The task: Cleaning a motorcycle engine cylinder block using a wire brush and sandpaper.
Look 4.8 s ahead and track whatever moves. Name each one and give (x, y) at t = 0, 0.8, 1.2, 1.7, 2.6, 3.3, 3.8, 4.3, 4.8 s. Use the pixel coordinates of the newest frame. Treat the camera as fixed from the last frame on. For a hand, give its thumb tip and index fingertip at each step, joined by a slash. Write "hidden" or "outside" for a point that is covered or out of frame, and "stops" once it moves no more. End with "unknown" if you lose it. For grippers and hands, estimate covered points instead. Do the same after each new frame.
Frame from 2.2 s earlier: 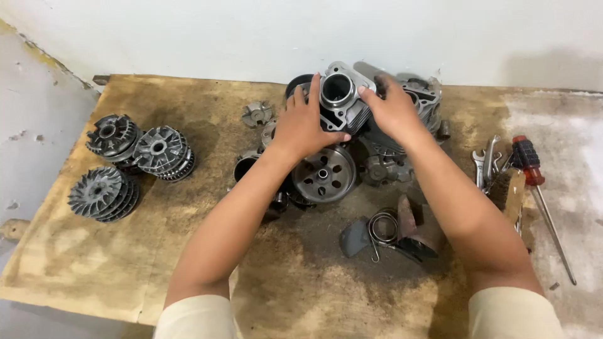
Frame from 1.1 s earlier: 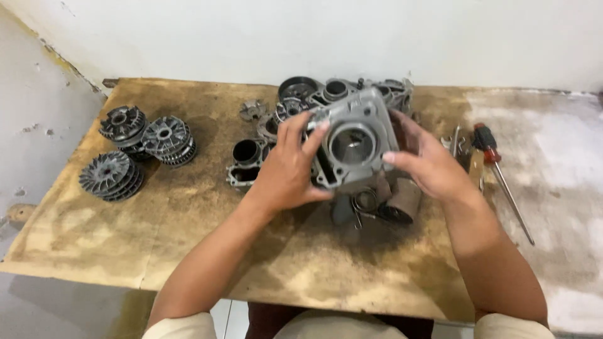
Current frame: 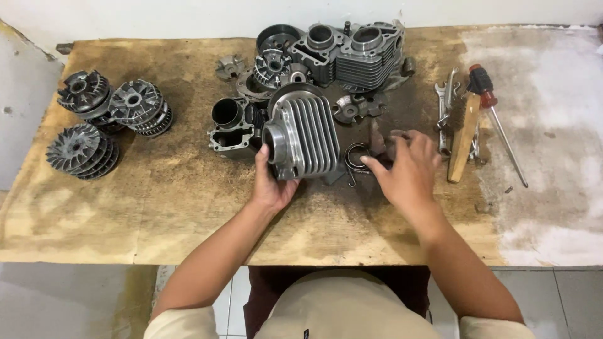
silver finned cylinder block: (302, 137) (314, 160) (314, 164) (312, 156) (323, 165) (317, 162) (317, 158) (316, 160) (319, 165)
brown sandpaper roll: (391, 143) (389, 151) (387, 135) (377, 135) (379, 95) (382, 108) (386, 133) (386, 137) (388, 110)
left hand: (261, 137)/(289, 130) (279, 146)/(304, 148) (280, 151)/(303, 154) (284, 140)/(312, 146) (287, 146)/(307, 152) (286, 145)/(306, 150) (285, 148)/(306, 152) stops
right hand: (366, 161)/(393, 143) (356, 147)/(322, 145) (348, 169)/(327, 154) (345, 187)/(316, 173) (370, 124)/(351, 102) (342, 151)/(324, 135) (348, 190)/(326, 173) (349, 187)/(326, 172) (351, 149)/(329, 136)

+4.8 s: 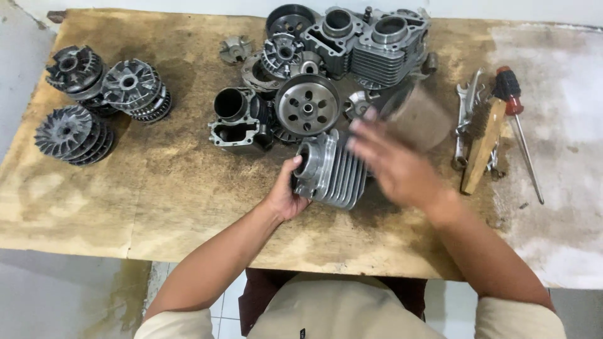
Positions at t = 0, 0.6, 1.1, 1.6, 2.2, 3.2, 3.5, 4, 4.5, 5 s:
brown sandpaper roll: (415, 118) (397, 132) (401, 143) stops
wooden-handled wire brush: (483, 146) (483, 146) (487, 139) (464, 138) (398, 146) (377, 157) (377, 152) (392, 127) (386, 123) (399, 93)
right hand: (370, 160)/(348, 144) (389, 170)/(387, 141) (477, 148)/(497, 144) (460, 165)/(483, 143) (386, 130)/(392, 136) (371, 152)/(362, 153) (368, 152)/(361, 147) (384, 119)/(376, 112) (383, 109)/(376, 109) (413, 89)/(398, 76)

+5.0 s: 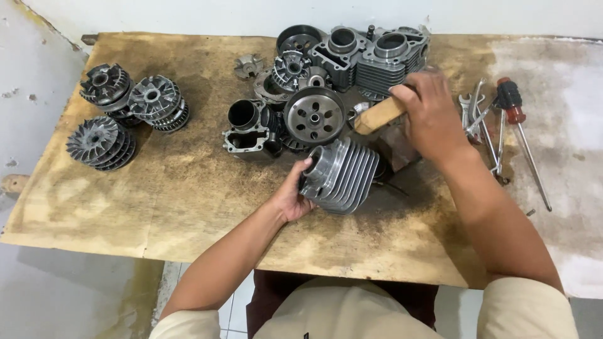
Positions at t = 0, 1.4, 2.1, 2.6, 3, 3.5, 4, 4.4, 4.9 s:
silver finned cylinder block: (340, 176) (337, 176) (341, 184) (314, 189) (314, 193) (315, 191) (316, 191) (317, 195) (319, 198)
wooden-handled wire brush: (396, 105) (387, 127) (430, 112) (388, 183) (364, 180) (372, 188) (381, 188) (388, 191) (395, 194)
left hand: (307, 158)/(326, 169) (306, 155)/(327, 170) (311, 175)/(316, 149) (318, 220)/(302, 171) (316, 222)/(303, 175) (316, 223)/(298, 174) (312, 223)/(300, 174) (314, 231)/(302, 180) (307, 231)/(302, 181)
right hand: (409, 102)/(393, 90) (389, 121)/(377, 117) (428, 137)/(440, 103) (395, 207)/(396, 175) (368, 195)/(366, 167) (379, 200)/(376, 174) (391, 198)/(383, 177) (402, 200)/(390, 178) (409, 204)/(402, 179)

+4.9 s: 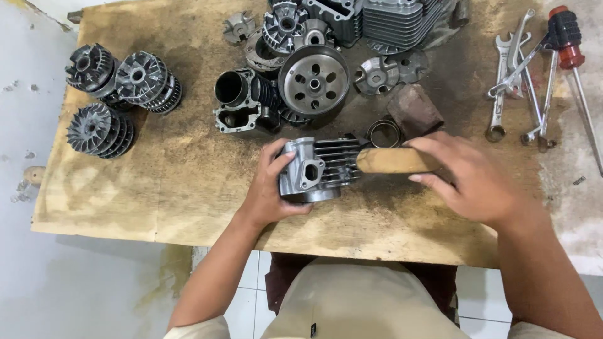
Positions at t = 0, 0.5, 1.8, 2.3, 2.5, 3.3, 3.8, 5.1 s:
silver finned cylinder block: (318, 169) (313, 172) (312, 172) (310, 173) (311, 171) (309, 150) (319, 132) (298, 122)
wooden-handled wire brush: (403, 161) (367, 172) (363, 145) (387, 148) (384, 151) (429, 137) (401, 161) (367, 181)
left hand: (310, 203)/(294, 154) (310, 204)/(288, 157) (308, 205)/(290, 158) (307, 205)/(287, 160) (308, 203)/(287, 158) (315, 177)/(278, 129) (278, 145)/(293, 134) (263, 139)/(276, 125)
right hand: (419, 172)/(411, 143) (383, 181)/(368, 152) (376, 160)/(362, 127) (397, 163)/(388, 131) (393, 168)/(386, 140) (432, 163)/(435, 135) (390, 172)/(402, 150) (355, 200)/(367, 176)

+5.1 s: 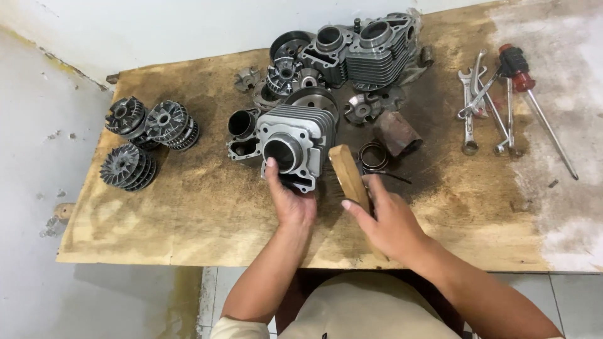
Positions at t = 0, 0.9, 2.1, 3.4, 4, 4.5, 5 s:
silver finned cylinder block: (296, 147) (313, 154) (316, 157) (317, 170) (306, 206) (297, 153) (287, 128)
wooden-handled wire brush: (355, 191) (364, 154) (376, 142) (376, 168) (362, 194) (374, 183) (360, 150)
left hand: (266, 160)/(278, 152) (285, 152)/(296, 153) (283, 153)/(295, 154) (288, 195)/(274, 128) (281, 218)/(283, 172) (268, 170)/(281, 132) (260, 136)/(266, 119)
right hand: (346, 208)/(355, 188) (351, 152)/(364, 138) (363, 141)/(378, 129) (385, 137)/(358, 159) (360, 164)/(339, 182) (375, 154)/(357, 171) (362, 166)/(367, 140)

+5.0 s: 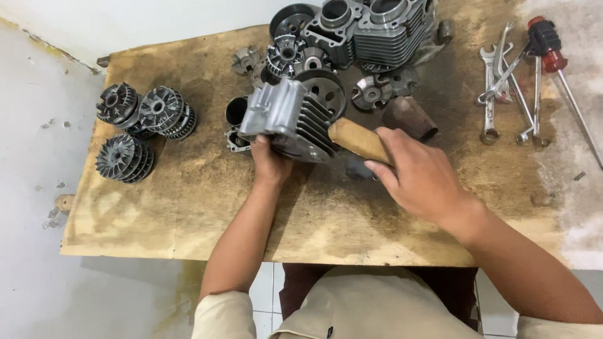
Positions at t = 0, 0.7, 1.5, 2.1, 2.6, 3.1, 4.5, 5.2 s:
silver finned cylinder block: (289, 121) (294, 121) (301, 127) (299, 128) (297, 131) (299, 139) (298, 130) (292, 126)
wooden-handled wire brush: (369, 146) (354, 130) (356, 113) (367, 136) (378, 145) (368, 144) (344, 149) (420, 141)
left hand: (259, 132)/(266, 110) (264, 128)/(276, 115) (263, 134)/(284, 117) (254, 132)/(287, 116) (248, 131)/(285, 119) (250, 131)/(288, 119) (269, 135)/(286, 119) (247, 140)/(274, 112)
right hand: (371, 164)/(377, 134) (358, 152)/(362, 121) (357, 138)/(361, 112) (365, 158)/(374, 127) (379, 170)/(386, 136) (370, 165)/(368, 136) (347, 175)/(359, 141) (416, 161)/(434, 134)

